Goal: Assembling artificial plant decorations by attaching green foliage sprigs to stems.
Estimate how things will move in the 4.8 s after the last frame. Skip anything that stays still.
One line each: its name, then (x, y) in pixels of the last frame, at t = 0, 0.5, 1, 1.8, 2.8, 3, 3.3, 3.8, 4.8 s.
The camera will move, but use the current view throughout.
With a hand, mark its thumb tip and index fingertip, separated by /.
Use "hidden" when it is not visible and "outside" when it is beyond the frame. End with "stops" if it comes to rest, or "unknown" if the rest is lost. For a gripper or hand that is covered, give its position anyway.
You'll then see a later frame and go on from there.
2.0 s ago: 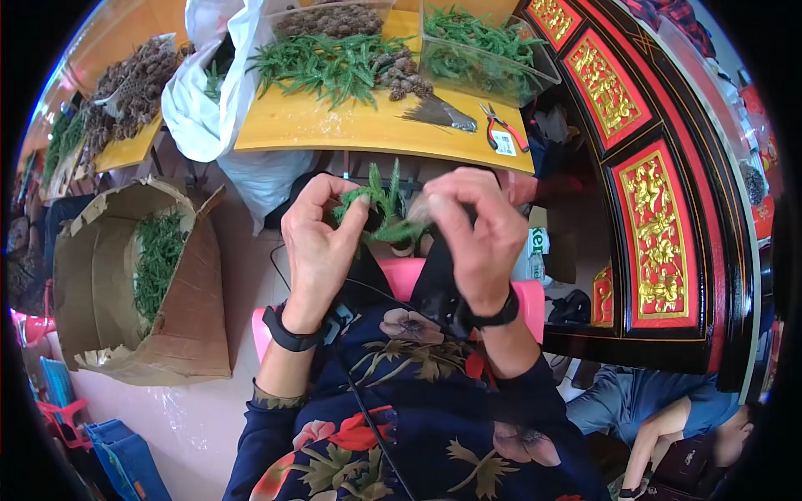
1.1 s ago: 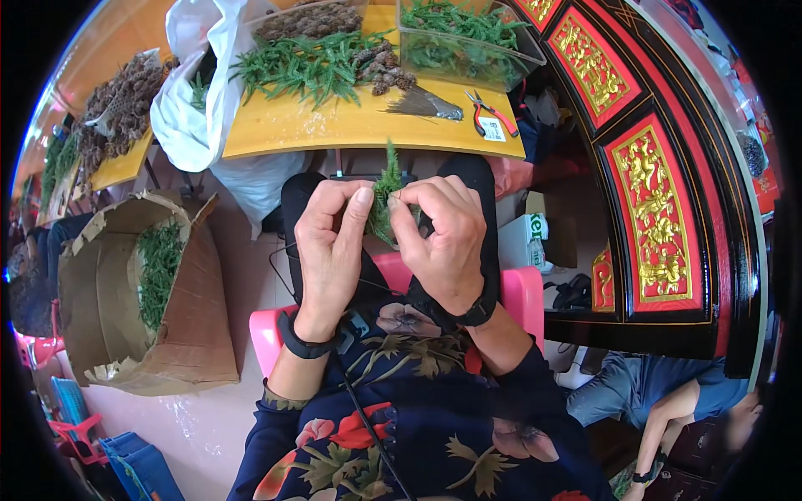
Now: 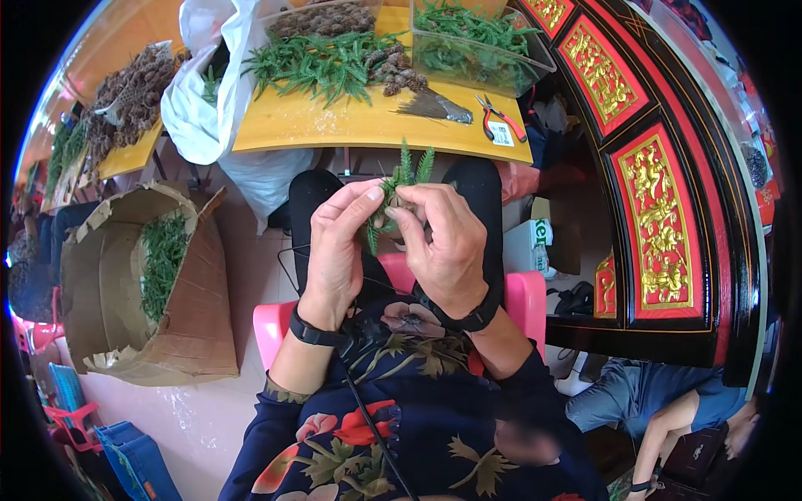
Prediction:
green sprig with wired pine cone: (396, 194) (386, 206) (381, 251) (374, 222) (364, 202) (349, 203) (328, 196) (320, 223) (298, 287)
red-handled pliers: (496, 118) (496, 118) (496, 118) (496, 118) (496, 118) (496, 118) (477, 99) (467, 120) (349, 202)
left hand: (375, 194)/(386, 184) (376, 200)/(379, 191) (377, 217)/(385, 215) (381, 213)/(378, 213) (363, 193)/(363, 195) (348, 180)/(348, 182) (319, 176)/(323, 173) (299, 188)/(310, 185) (270, 227)/(291, 241)
right hand: (400, 209)/(407, 191) (411, 201)/(420, 186) (398, 207)/(389, 197) (402, 203)/(395, 193) (420, 140)/(424, 140) (478, 126)/(503, 121) (474, 119)/(495, 112) (460, 136)/(471, 128) (392, 209)/(377, 185)

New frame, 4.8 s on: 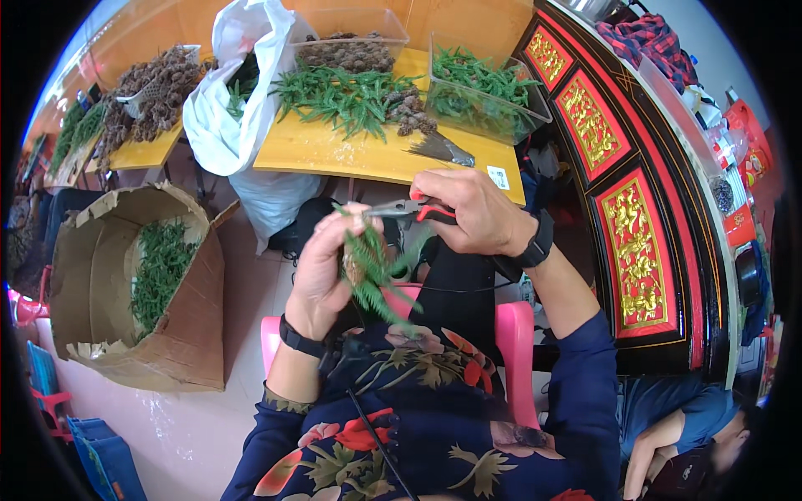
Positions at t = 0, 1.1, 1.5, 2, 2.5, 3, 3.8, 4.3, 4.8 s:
green sprig with wired pine cone: (371, 266) (356, 269) (364, 285) (366, 230) (361, 238) (364, 268) (386, 245) (371, 224) (371, 222)
red-handled pliers: (416, 208) (409, 205) (412, 211) (408, 211) (410, 207) (420, 206) (436, 197) (421, 209) (416, 209)
left hand: (355, 218)/(370, 231) (356, 224)/(360, 220) (359, 243)/(368, 238) (361, 210)/(360, 210) (358, 209)/(361, 207) (355, 219)/(371, 217) (391, 223)/(389, 211) (373, 213)/(364, 200) (376, 214)/(368, 195)
right hand: (433, 221)/(425, 202) (434, 200)/(410, 173) (432, 206)/(411, 187) (422, 228)/(426, 216) (422, 221)/(421, 200) (439, 217)/(423, 194) (441, 210)/(437, 197) (431, 221)/(434, 209) (427, 226)/(429, 218)

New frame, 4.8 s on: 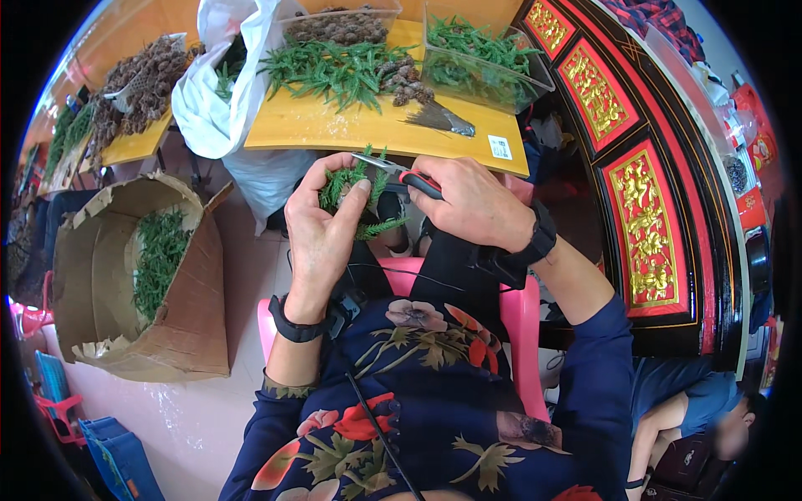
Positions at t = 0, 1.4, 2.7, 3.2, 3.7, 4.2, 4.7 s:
green sprig with wired pine cone: (358, 194) (336, 193) (368, 225) (366, 232) (364, 239) (378, 218) (394, 145)
red-handled pliers: (406, 175) (404, 165) (421, 174) (427, 183) (428, 195) (430, 188) (433, 159)
left hand: (363, 184)/(353, 164) (345, 183)/(330, 164) (370, 199)/(361, 161) (365, 204)/(374, 163) (361, 217)/(377, 169) (381, 202)/(373, 153) (389, 160)/(342, 115)
right hand: (422, 196)/(424, 187) (412, 192)/(413, 175) (439, 201)/(435, 191) (446, 213)/(429, 198) (451, 222)/(432, 202) (437, 210)/(439, 201) (452, 159)/(454, 152)

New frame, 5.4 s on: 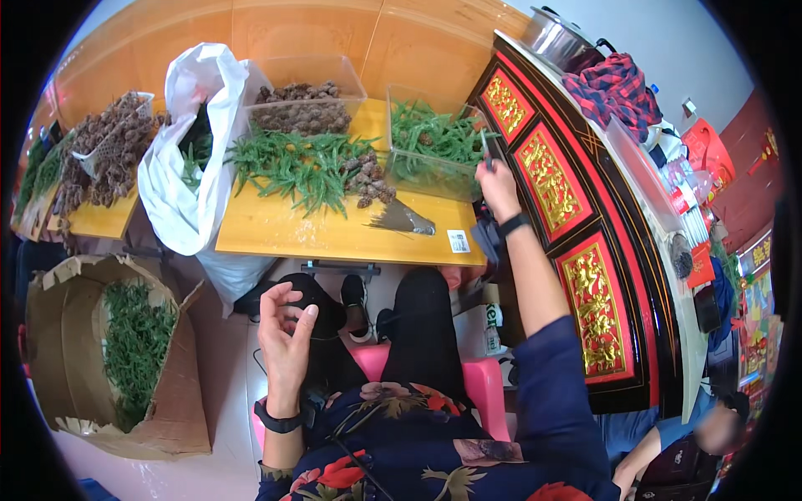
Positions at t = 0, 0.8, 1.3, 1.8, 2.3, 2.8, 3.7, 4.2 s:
red-handled pliers: (487, 153) (451, 209) (455, 216) stops
thin wire piece: hidden hidden (423, 209) (415, 225) (416, 229) (447, 216) (450, 222) (448, 225)
left hand: (314, 309)/(291, 287) (363, 253)/(355, 237) (418, 238)/(418, 241) (420, 227)/(425, 241) (421, 231)/(424, 243) (417, 193)/(408, 190) (442, 225)/(433, 213) (442, 228)/(432, 213)
right hand: (477, 166)/(481, 170) (453, 200)/(460, 189) (430, 228)/(431, 216) (435, 243)/(434, 233) (436, 237)/(435, 233) (455, 228)/(455, 224) (463, 229)/(462, 222) (460, 234)/(460, 226)

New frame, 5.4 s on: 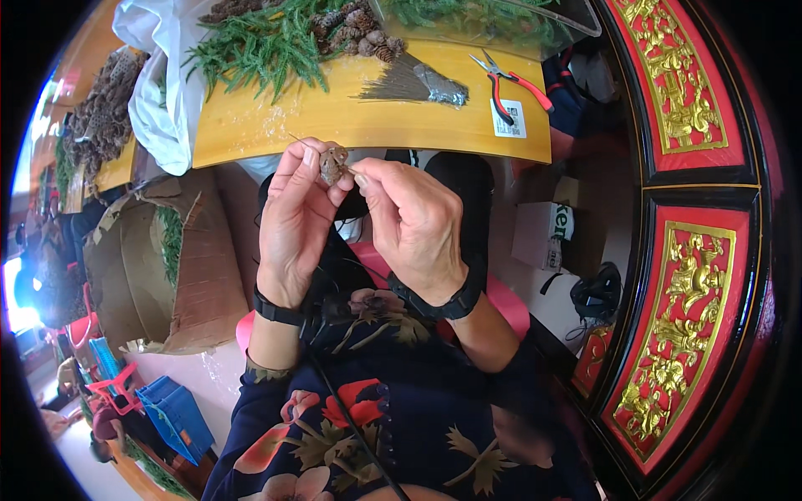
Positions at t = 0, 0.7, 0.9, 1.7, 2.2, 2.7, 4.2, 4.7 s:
thin wire piece: (341, 165) (340, 170) (339, 171) (357, 195) (349, 193) (344, 192) (286, 396) (261, 406)
small pine cone: (333, 164) (335, 166) (336, 170) (351, 209) (346, 215) (340, 216) (289, 398) hidden
left hand: (303, 153)/(318, 147) (311, 159)/(322, 153) (310, 162)/(321, 156) (336, 188)/(351, 193) (338, 192)/(344, 201) (340, 201)/(330, 180) (283, 394)/(291, 399) (260, 403)/(267, 409)
right hand: (370, 176)/(365, 166) (368, 184)/(361, 173) (367, 187)/(360, 176) (388, 190)/(385, 184) (385, 193)/(382, 185) (355, 197)/(351, 188) (302, 408)/(294, 408) (283, 410)/(261, 418)

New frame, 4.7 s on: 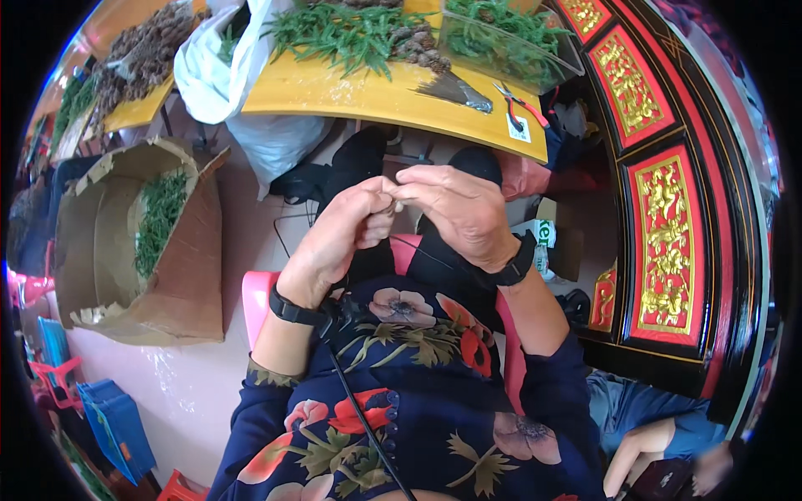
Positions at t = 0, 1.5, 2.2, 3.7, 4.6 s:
small pine cone: hidden (401, 224) (443, 170) (490, 149) (510, 154)
green foliage sprig: hidden hidden hidden outside (503, 124)
left hand: (386, 195)/(393, 204) (397, 210)/(414, 233) (455, 172)/(440, 172) outside (490, 135)/(487, 124)
right hand: (414, 206)/(402, 192) (433, 218)/(414, 197) (465, 166)/(459, 165) (502, 144)/(495, 145) (524, 143)/(522, 144)

